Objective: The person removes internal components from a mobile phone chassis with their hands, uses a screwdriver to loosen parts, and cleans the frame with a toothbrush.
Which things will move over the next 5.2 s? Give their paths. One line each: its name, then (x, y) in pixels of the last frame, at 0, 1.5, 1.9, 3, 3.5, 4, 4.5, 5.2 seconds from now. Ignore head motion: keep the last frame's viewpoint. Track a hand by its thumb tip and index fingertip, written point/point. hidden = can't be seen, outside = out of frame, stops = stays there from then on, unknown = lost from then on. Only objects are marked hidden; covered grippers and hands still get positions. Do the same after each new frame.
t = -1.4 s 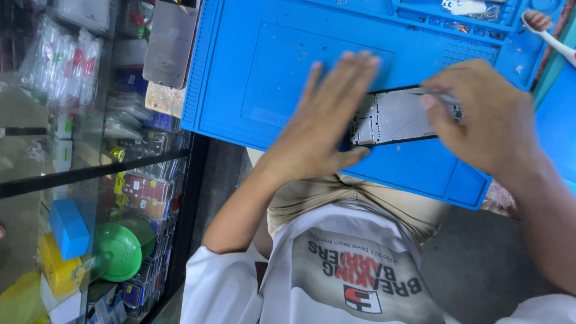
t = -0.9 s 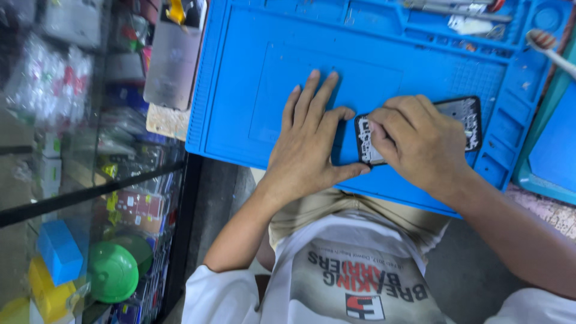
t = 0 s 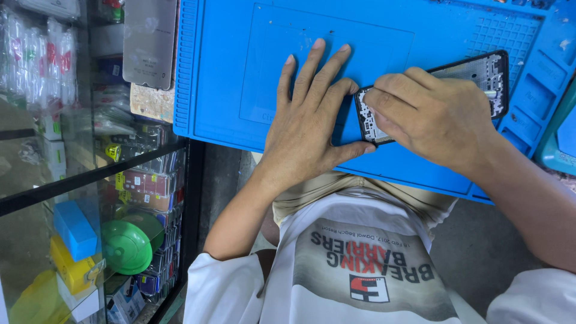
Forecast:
black and silver phone chassis: (432, 97) (432, 100) (435, 99) (432, 101) (431, 102) (435, 99) (443, 102) (441, 102)
silver precision knife tool: (436, 94) hidden hidden (432, 97) (433, 95) (433, 94) (447, 83) hidden
left hand: (372, 154)/(354, 92) (369, 151)/(354, 92) (373, 152)/(355, 92) (370, 150)/(355, 90) (371, 151)/(354, 92) (374, 153)/(358, 85) (366, 114)/(365, 113) (354, 96)/(334, 83)
right hand: (376, 118)/(368, 98) (375, 102)/(372, 91) (379, 100)/(372, 90) (382, 114)/(371, 101) (378, 110)/(373, 97) (400, 89)/(402, 87) (415, 80)/(418, 79) (391, 102)/(391, 93)

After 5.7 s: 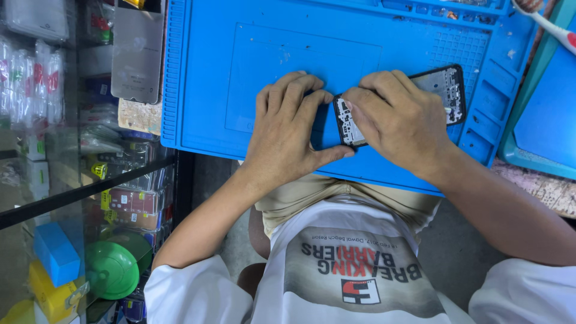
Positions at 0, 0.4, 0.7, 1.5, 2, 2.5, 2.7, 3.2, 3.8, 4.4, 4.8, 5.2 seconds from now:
black and silver phone chassis: (400, 106) (401, 101) (402, 94) (399, 85) (400, 82) (399, 86) (400, 85) (399, 87) (402, 87) (400, 86) (391, 91) (391, 69)
silver precision knife tool: hidden (399, 99) (400, 103) (401, 114) (398, 112) (399, 115) (396, 114) (397, 119) (398, 118) (397, 116) (485, 60) (564, 57)
left hand: (350, 158)/(327, 99) (349, 153)/(326, 95) (350, 143)/(335, 70) (336, 130)/(336, 58) (334, 127)/(336, 58) (335, 127)/(336, 55) (334, 127)/(335, 57) (334, 127)/(333, 58) (335, 129)/(336, 59) (333, 128)/(336, 58) (356, 135)/(360, 46) (395, 86)/(454, 37)
right hand: (349, 105)/(349, 96) (352, 111)/(344, 100) (361, 108)/(356, 98) (355, 114)/(350, 105) (356, 121)/(348, 110) (353, 117)/(348, 104) (353, 114)/(347, 102) (355, 122)/(346, 109) (357, 120)/(351, 109) (352, 124)/(344, 114) (440, 68)/(443, 64) (532, 64)/(535, 57)

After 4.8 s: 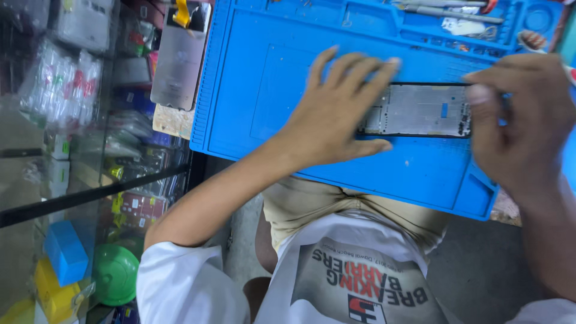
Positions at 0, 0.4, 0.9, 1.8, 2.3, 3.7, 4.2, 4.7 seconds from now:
black and silver phone chassis: (414, 110) (414, 90) (399, 118) (398, 115) (397, 114) (394, 117) stops
silver precision knife tool: (508, 86) outside (455, 84) (434, 78) (433, 79) (430, 167) (436, 89) (454, 69)
left hand: (378, 150)/(388, 67) (417, 106)/(476, 64) (367, 152)/(395, 112) (391, 182)/(380, 118) (391, 182)/(378, 117) (382, 186)/(355, 96) (387, 192)/(366, 115) (387, 189)/(365, 114)
right hand: (464, 91)/(467, 88) (553, 92)/(556, 86) (409, 76)/(413, 74) (391, 69)/(392, 65) (394, 68)/(394, 64) (384, 182)/(375, 166) (390, 83)/(399, 81) (410, 86)/(407, 77)

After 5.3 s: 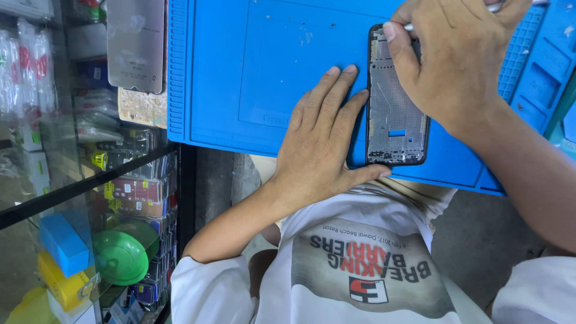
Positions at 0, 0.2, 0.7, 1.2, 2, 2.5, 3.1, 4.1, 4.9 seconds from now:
black and silver phone chassis: (398, 94) (398, 93) (398, 94) (398, 93) (396, 90) (396, 90) (394, 93) (398, 76) (398, 77)
silver precision knife tool: (455, 15) (452, 18) (447, 23) (449, 42) (451, 70) (445, 117) (435, 134) (570, 63) (400, 73)
left hand: (388, 175)/(363, 91) (389, 173)/(361, 91) (389, 174)/(362, 92) (388, 174)/(361, 91) (385, 176)/(360, 88) (386, 168)/(358, 93) (375, 163)/(355, 94) (352, 140)/(322, 55) (358, 141)/(312, 72)
right hand: (412, 42)/(415, 36) (414, 42)/(417, 38) (406, 46)/(410, 43) (400, 52)/(403, 50) (393, 97)/(397, 95) (374, 130)/(382, 130) (375, 168)/(373, 156) (503, 62)/(515, 65) (335, 89)/(348, 85)

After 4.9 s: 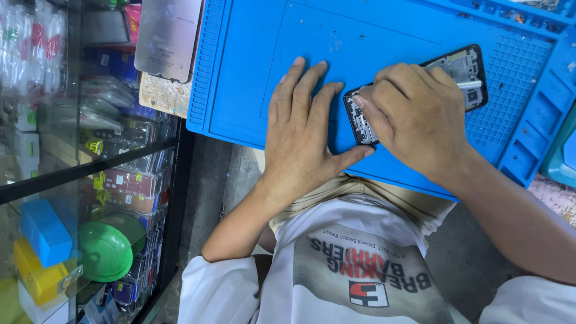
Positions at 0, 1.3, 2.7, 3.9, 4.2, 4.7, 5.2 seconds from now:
silver precision knife tool: (419, 92) (436, 116) (426, 82) (426, 107) (424, 113) (427, 104) (424, 118)
left hand: (371, 151)/(336, 83) (365, 143)/(338, 90) (364, 145)/(336, 89) stops
right hand: (356, 101)/(368, 98) (368, 145)/(376, 137) (373, 97)/(376, 102) (367, 124)/(373, 125) (365, 127)/(371, 125) (360, 122)/(365, 119) (362, 136)/(367, 132)

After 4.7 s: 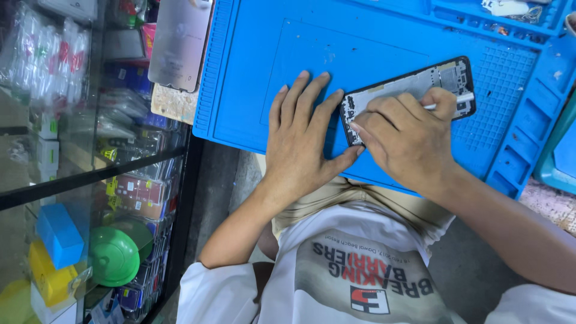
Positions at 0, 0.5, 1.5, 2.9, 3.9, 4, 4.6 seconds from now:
black and silver phone chassis: (408, 99) (405, 101) (407, 96) (412, 99) (432, 125) (415, 119) (414, 106)
silver precision knife tool: (417, 110) (417, 123) (419, 115) (507, 60) (489, 68) stops
red and white toothbrush: (572, 24) (572, 24) (572, 24) (572, 24) (544, 94) (462, 104) (392, 139)
left hand: (360, 148)/(338, 91) (357, 148)/(335, 93) (356, 147)/(334, 89) (357, 152)/(362, 118) (426, 196)/(463, 161) (428, 215)/(449, 161) (427, 207)/(441, 150)
right hand: (356, 127)/(361, 124) (359, 141)/(363, 137) (359, 137)/(361, 133) (458, 72)/(460, 57) (559, 101)/(562, 97) (469, 120)/(483, 110) (425, 123)/(429, 123)

